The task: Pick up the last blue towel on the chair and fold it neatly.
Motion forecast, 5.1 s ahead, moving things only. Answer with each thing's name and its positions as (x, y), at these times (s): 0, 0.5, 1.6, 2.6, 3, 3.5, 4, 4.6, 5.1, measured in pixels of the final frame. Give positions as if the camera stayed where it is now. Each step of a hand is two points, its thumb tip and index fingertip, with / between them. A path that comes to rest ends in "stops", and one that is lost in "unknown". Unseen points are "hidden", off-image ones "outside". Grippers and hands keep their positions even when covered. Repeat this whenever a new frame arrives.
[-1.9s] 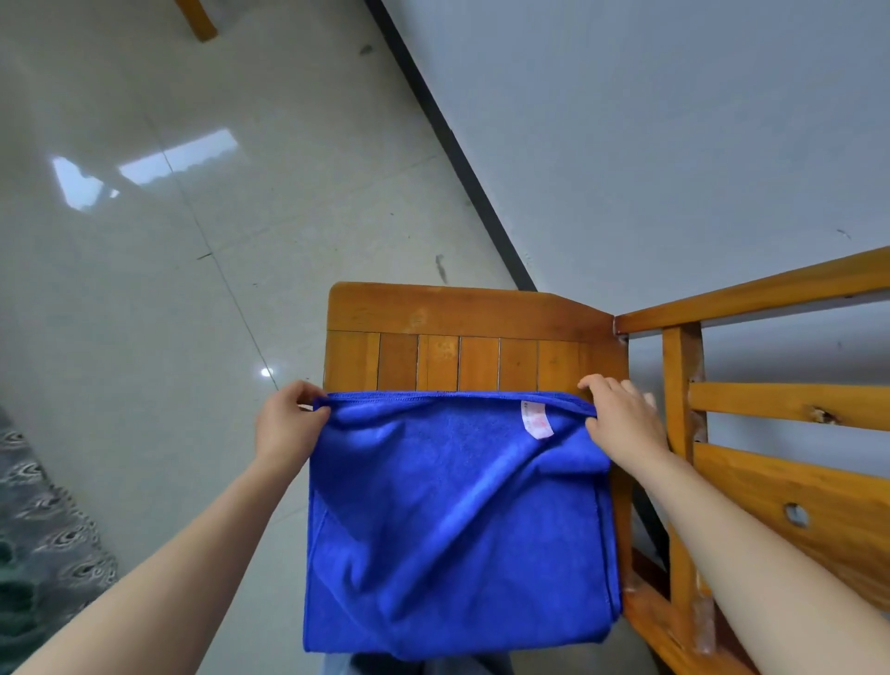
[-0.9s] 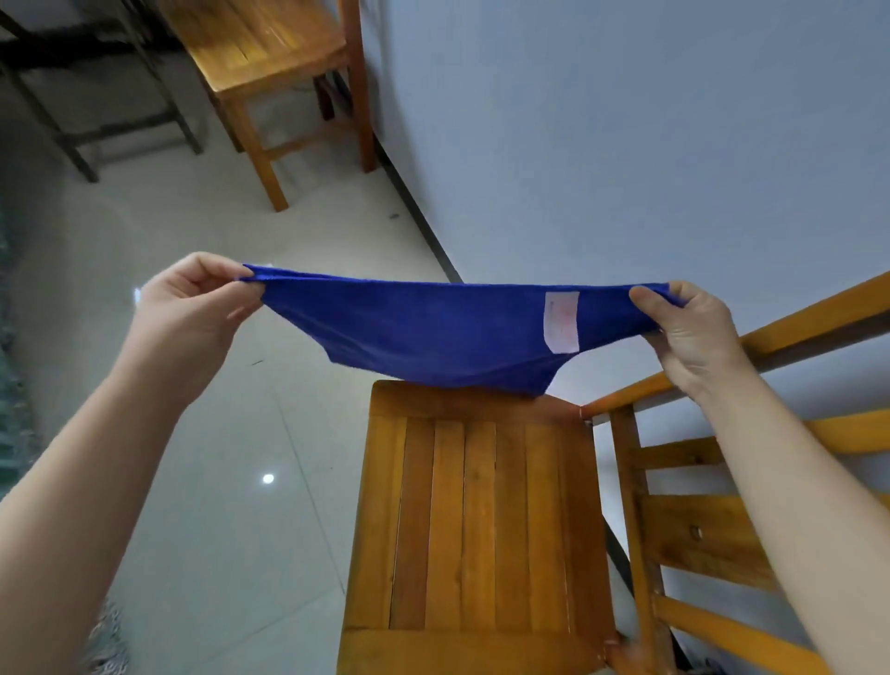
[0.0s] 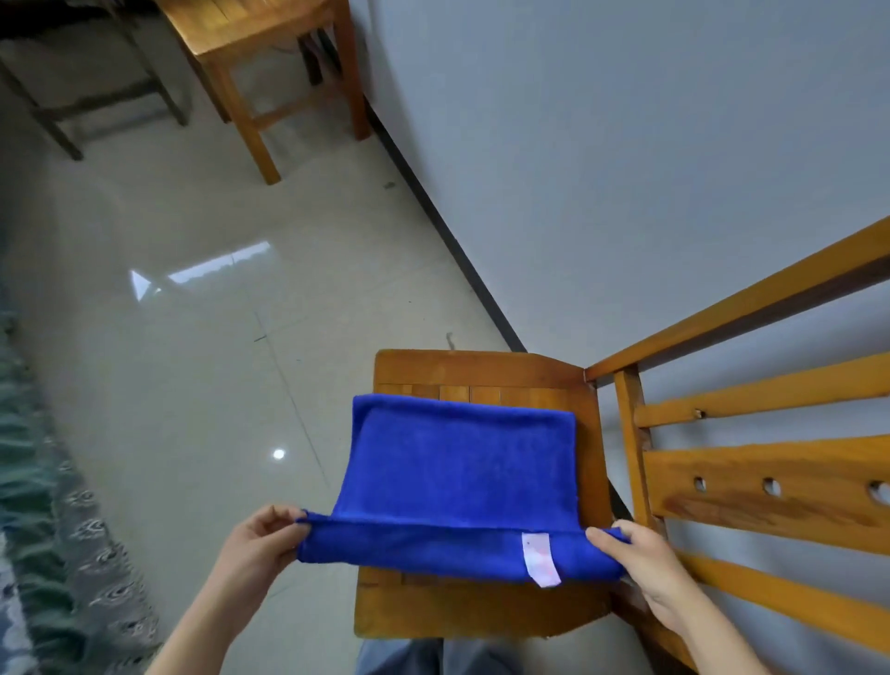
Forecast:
blue towel: (462, 490) (465, 510) (466, 480) (479, 481) (472, 487) (512, 477) (478, 458) (469, 481) (474, 475)
left hand: (301, 532)/(301, 524) (328, 533)/(332, 518) (414, 487)/(408, 445) (419, 546)/(441, 506) (418, 544)/(433, 508) (426, 543)/(436, 504) (405, 502)/(410, 491) (440, 441)/(421, 446) (443, 501)/(445, 464)
right hand: (580, 533)/(597, 552) (570, 538)/(583, 551) (514, 474)/(518, 451) (581, 496)/(586, 509) (571, 506)/(586, 506) (617, 489)/(621, 495) (455, 458)/(464, 442) (492, 509)/(485, 505) (491, 564)/(492, 524)

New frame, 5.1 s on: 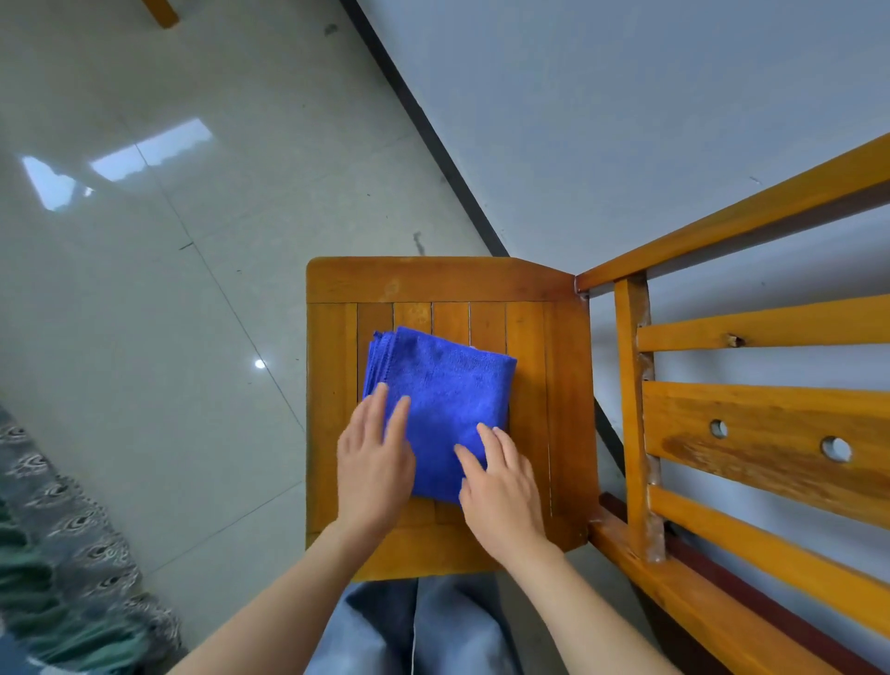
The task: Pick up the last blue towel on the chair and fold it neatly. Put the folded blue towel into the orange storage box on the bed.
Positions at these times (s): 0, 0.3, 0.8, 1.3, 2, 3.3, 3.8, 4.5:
blue towel: (438, 411) (433, 413) (431, 415) (485, 422) hidden hidden hidden hidden
left hand: (400, 443)/(401, 400) (415, 533)/(420, 440) (368, 503)/(400, 441) (353, 514)/(401, 430) unknown
right hand: (458, 506)/(460, 463) (482, 550)/(464, 466) (478, 496)/(468, 462) (560, 478)/(551, 458) unknown

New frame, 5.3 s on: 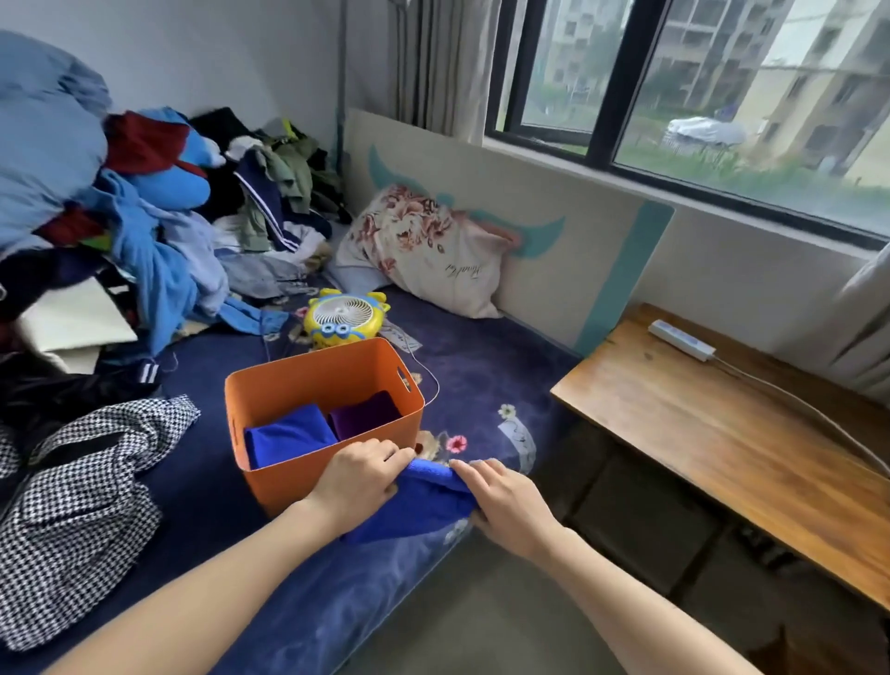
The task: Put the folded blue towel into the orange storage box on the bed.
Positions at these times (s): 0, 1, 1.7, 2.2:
blue towel: (417, 501) (364, 360) (362, 372) (355, 368)
left hand: (382, 479)/(408, 450) (330, 380)/(343, 350) (342, 414)/(347, 391) (335, 393)/(343, 395)
right hand: (473, 519)/(453, 463) (402, 367)/(387, 349) (400, 371)/(387, 361) (399, 382)/(382, 366)

